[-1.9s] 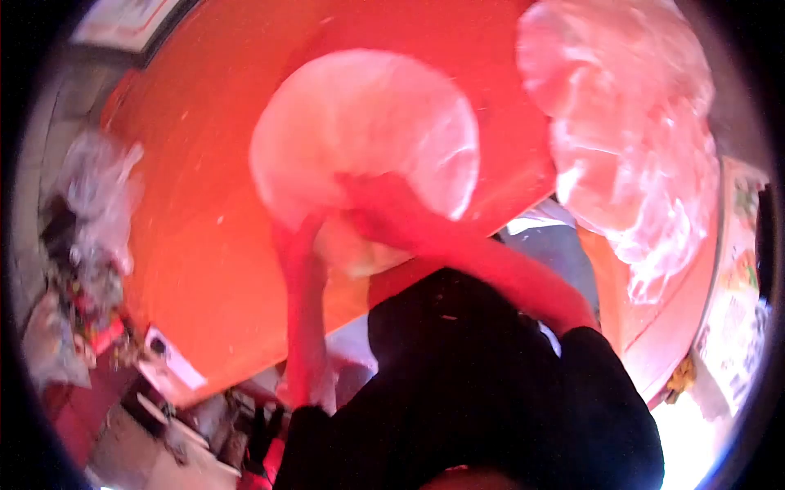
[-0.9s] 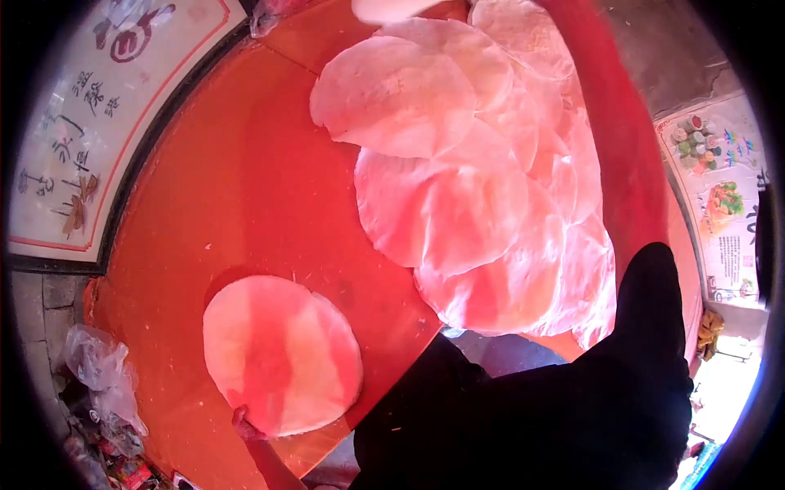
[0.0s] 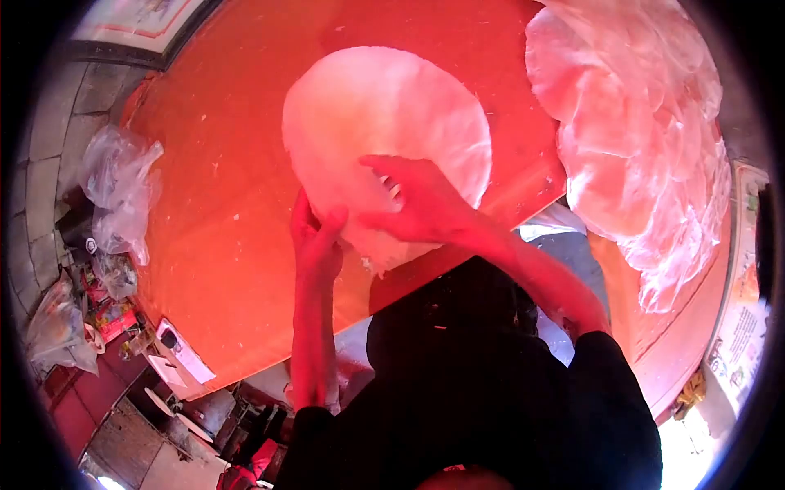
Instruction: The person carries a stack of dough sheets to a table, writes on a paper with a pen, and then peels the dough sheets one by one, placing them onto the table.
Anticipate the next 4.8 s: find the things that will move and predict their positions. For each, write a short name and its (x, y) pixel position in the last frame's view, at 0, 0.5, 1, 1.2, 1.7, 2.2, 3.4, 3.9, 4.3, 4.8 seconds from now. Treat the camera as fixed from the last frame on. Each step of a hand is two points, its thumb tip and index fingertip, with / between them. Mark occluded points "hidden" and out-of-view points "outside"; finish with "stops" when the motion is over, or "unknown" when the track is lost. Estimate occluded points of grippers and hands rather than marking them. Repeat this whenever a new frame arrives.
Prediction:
thin round dough sheet: (383, 147) (489, 98) outside outside (563, 7) (563, 7) (563, 7) hidden hidden hidden
thin round dough sheet: hidden (360, 179) (360, 179) (360, 179) (370, 161) (370, 162) outside hidden hidden hidden
thin round dough sheet: hidden hidden hidden hidden hidden hidden (366, 178) (369, 159) (368, 162) (387, 159)
left hand: (337, 206)/(326, 172) (292, 226)/(289, 205) unknown
right hand: (374, 203)/(369, 156) (535, 120)/(519, 101) unknown

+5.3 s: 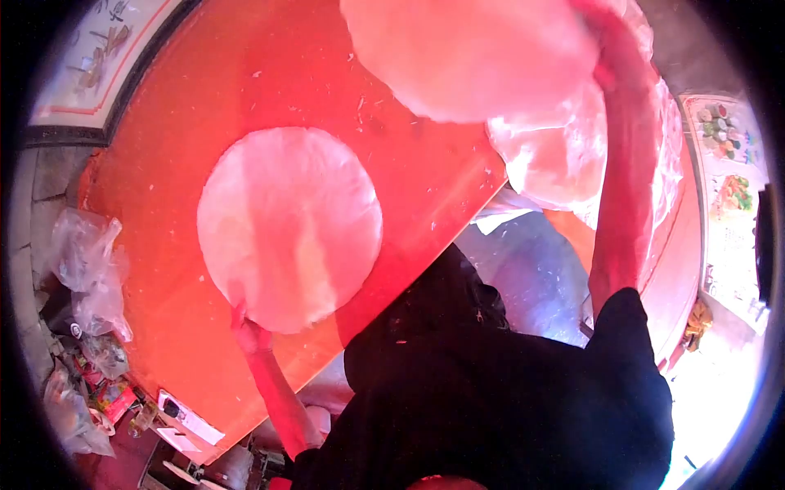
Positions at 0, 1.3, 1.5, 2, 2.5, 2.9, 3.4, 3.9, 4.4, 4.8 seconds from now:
thin round dough sheet: (290, 228) (361, 135) (418, 60) (433, 37) stops
thin round dough sheet: hidden (267, 253) (267, 253) (256, 239) (259, 240) (263, 238) (263, 241) outside outside outside
thin round dough sheet: hidden hidden hidden hidden hidden hidden hidden (270, 253) (256, 246) (263, 171)
left hand: (241, 302)/(240, 283) (239, 325)/(224, 304) (246, 327)/(238, 310) (245, 306)/(223, 288) (237, 301)/(224, 287) (232, 304)/(227, 288) (241, 318)/(229, 305) (253, 336)/(248, 321) (251, 309)/(234, 297) (230, 347)/(220, 322)
right hand: (570, 15)/(556, 7) (393, 74)/(388, 65) outside (269, 289)/(258, 263) (268, 279)/(259, 265) (255, 287)/(256, 278) (243, 278)/(249, 268) outside (260, 286)/(259, 268) (294, 136)/(295, 133)

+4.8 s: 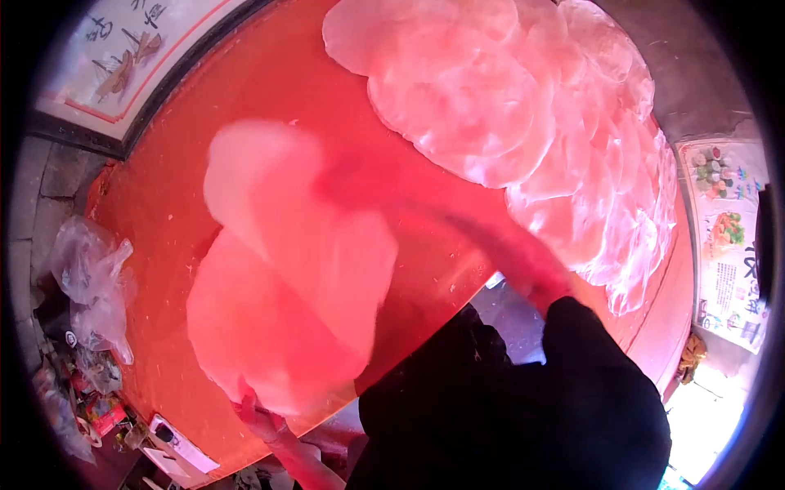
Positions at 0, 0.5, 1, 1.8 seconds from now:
thin round dough sheet: (300, 227) (438, 102) (472, 134) (472, 134)
thin round dough sheet: (264, 331) (264, 331) (322, 276) (527, 173)
left hand: (254, 391)/(241, 366) (238, 362)/(219, 344) (287, 305)/(273, 282) (259, 144)/(242, 113)
right hand: (351, 207)/(348, 201) (462, 142)/(480, 110) (361, 295)/(340, 261) (591, 187)/(594, 167)

